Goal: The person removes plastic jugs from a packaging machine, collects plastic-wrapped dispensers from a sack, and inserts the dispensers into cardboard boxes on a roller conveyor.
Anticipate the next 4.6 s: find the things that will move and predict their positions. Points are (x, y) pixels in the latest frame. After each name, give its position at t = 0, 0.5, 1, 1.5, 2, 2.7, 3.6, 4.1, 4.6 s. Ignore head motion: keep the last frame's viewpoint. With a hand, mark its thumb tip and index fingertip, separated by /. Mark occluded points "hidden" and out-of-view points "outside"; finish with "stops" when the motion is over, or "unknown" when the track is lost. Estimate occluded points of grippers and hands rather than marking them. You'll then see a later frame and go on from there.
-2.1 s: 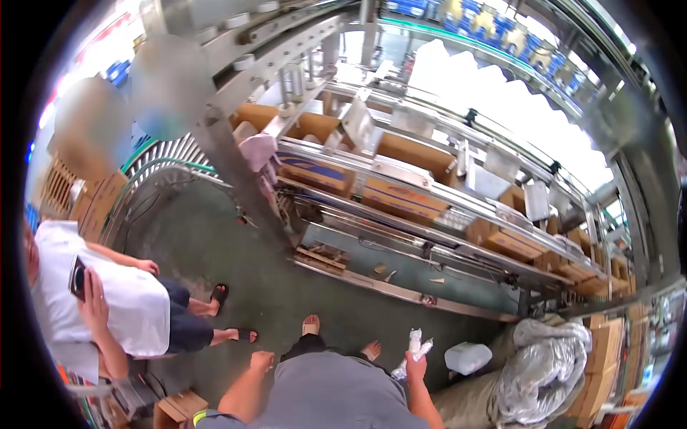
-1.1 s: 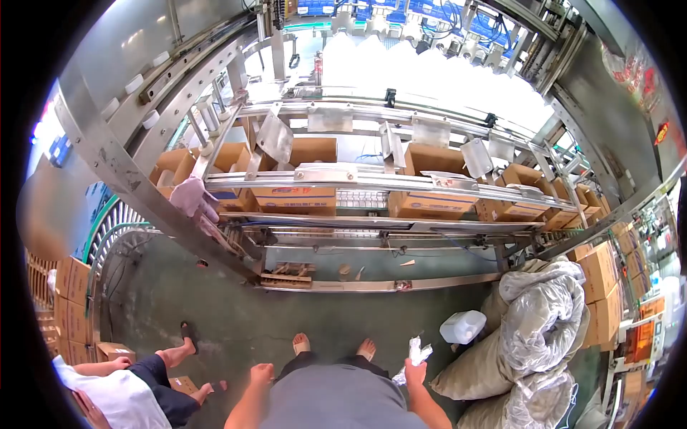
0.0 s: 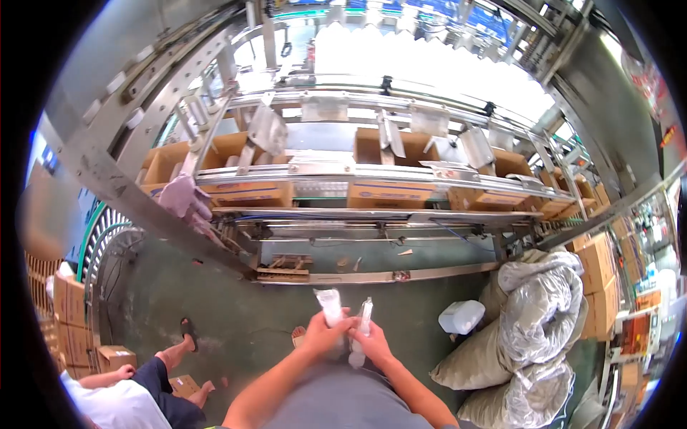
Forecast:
bunch of plastic-wrapped dispensers: (339, 315) (380, 326) (294, 346) (290, 345) (286, 349) (295, 333) (400, 371) (421, 359) (432, 356)
left hand: (348, 321)/(349, 314) (394, 349)/(386, 334) (303, 362)/(292, 357) (300, 360)/(291, 355) (297, 363)/(287, 357) (302, 348)/(294, 342) (411, 384)/(394, 384) (429, 374)/(415, 372) (438, 373)/(426, 368)
right hand: (352, 330)/(351, 321) (387, 329)/(379, 323) (430, 359)/(430, 360) (421, 379)/(418, 380) (430, 362)/(428, 362) (430, 366)/(428, 366) (568, 334)/(571, 335) (547, 325)/(549, 327) (539, 340)/(541, 341)

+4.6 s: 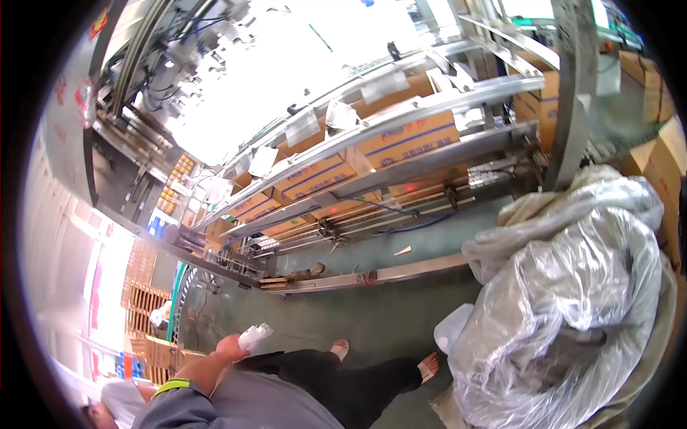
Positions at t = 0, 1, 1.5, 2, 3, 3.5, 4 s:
bunch of plastic-wrapped dispensers: (253, 338) (194, 325) (167, 316) (152, 315) (141, 291) (134, 274) (137, 276)
handful of plastic-wrapped dispensers: hidden hidden (171, 326) (157, 307) (139, 278) (144, 264) hidden

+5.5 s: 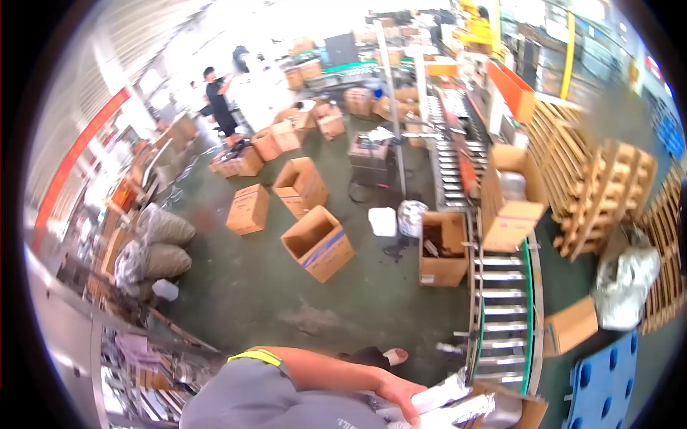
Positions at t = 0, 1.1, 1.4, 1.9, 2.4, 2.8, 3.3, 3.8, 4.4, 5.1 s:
bunch of plastic-wrapped dispensers: hidden (455, 427) outside outside (448, 427) (415, 371) (385, 353) (440, 372) (423, 405) (244, 381)

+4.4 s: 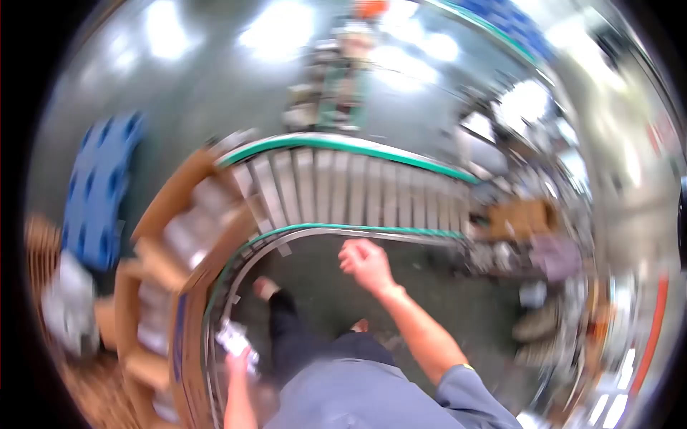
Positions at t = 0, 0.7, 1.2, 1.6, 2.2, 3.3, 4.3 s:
bunch of plastic-wrapped dispensers: (236, 343) (440, 314) (539, 334) (554, 304) (565, 281) (586, 226) (584, 225)
white plastic jug: hidden hidden hidden hidden (606, 204) (594, 171) (588, 164)
left hand: (248, 348)/(244, 346) (435, 330)/(429, 322) (542, 339)/(532, 334) (555, 315)/(549, 309) (565, 290)/(562, 284) (586, 231)/(587, 228) (583, 231)/(585, 229)
right hand: (349, 252)/(346, 251) (483, 388)/(480, 388) (498, 382)/(497, 383) (528, 359)/(527, 359) (561, 327)/(559, 327) (596, 166)/(594, 161) (593, 160)/(594, 155)

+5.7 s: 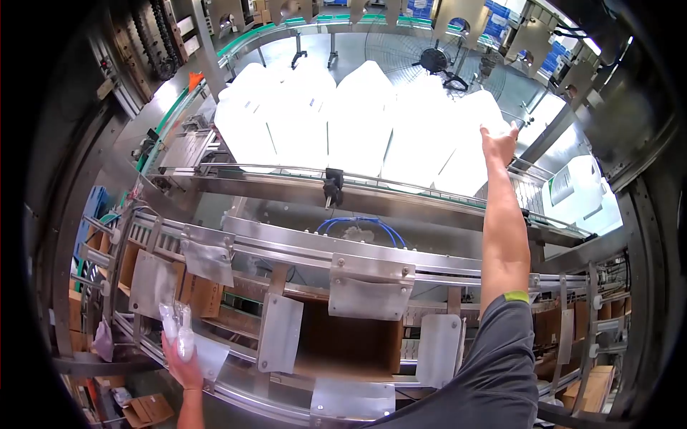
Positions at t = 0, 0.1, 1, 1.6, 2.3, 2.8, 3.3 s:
bunch of plastic-wrapped dispensers: (178, 329) (179, 330) (177, 333) (159, 360) outside outside outside
left hand: (191, 350)/(177, 340) (191, 350)/(177, 340) (188, 351)/(172, 340) (223, 384)/(218, 374) outside outside unknown
right hand: (483, 124)/(515, 125) (482, 124)/(515, 123) (347, 137)/(369, 126) outside outside outside unknown

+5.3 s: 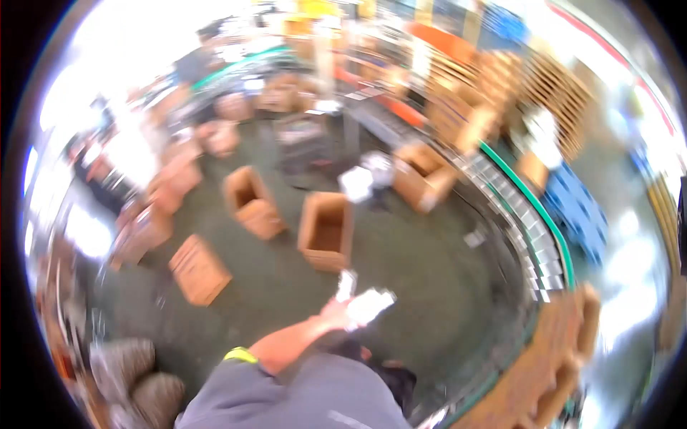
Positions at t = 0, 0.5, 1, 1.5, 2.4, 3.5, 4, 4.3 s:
bunch of plastic-wrapped dispensers: (361, 302) (411, 307) (537, 235) (567, 222) (606, 271) (615, 277) (595, 271) (592, 272)
plastic-wrapped dispenser: hidden (595, 335) (579, 296) (582, 286) (524, 285) stops
plastic-wrapped dispenser: hidden hidden hidden hidden (605, 329) hidden (599, 291) (599, 291)
open cardboard box of jugs: hidden hidden hidden hidden (603, 358) (603, 358) (560, 375) (575, 359)
left hand: (360, 325)/(352, 304) (422, 322)/(398, 316) (543, 248)/(533, 236) (570, 230)/(564, 225) (609, 265)/(603, 272) (615, 276)/(613, 281) (595, 270)/(592, 268) (591, 273)/(589, 269)
right hand: (431, 421)/(430, 424) (589, 340)/(594, 340) (577, 293)/(574, 295) (580, 282)/(579, 286) (601, 328)/(598, 335) (605, 298)/(599, 294) (553, 357)/(551, 365) (566, 343)/(565, 350)

